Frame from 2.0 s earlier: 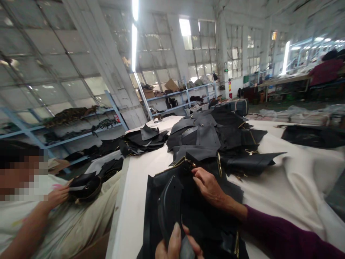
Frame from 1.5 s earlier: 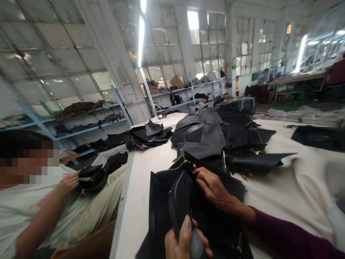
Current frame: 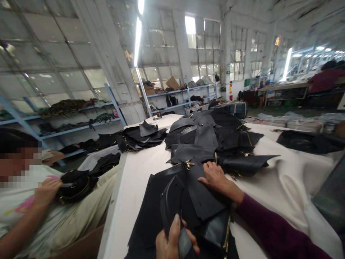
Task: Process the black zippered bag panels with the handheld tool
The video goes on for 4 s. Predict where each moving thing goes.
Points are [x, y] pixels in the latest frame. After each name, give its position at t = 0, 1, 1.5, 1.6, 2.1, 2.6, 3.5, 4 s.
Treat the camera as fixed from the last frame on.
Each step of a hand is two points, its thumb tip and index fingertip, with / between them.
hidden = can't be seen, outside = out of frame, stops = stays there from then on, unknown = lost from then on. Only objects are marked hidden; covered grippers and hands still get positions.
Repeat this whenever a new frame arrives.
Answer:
dark curved handheld tool: [174, 212] hidden hidden hidden [172, 217] [178, 221] [174, 223] [175, 221]
black zippered bag panel: [201, 189] [202, 150] [189, 157] [187, 158] [179, 172] [174, 171] [186, 171] [187, 169]
right hand: [200, 177]/[203, 170] [220, 147]/[217, 142] unknown

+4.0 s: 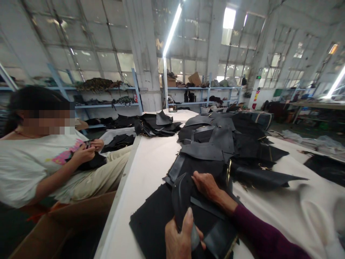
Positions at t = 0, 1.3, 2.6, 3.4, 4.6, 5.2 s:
left hand: [193, 205]/[197, 226] [195, 205]/[196, 223] [196, 206]/[198, 225] [193, 205]/[201, 235] [196, 206]/[198, 226] [196, 207]/[199, 227]
right hand: [195, 177]/[197, 175] [220, 158]/[224, 163] [218, 159]/[219, 159] [215, 162]/[218, 161] [202, 174]/[203, 175] [199, 177]/[202, 177]

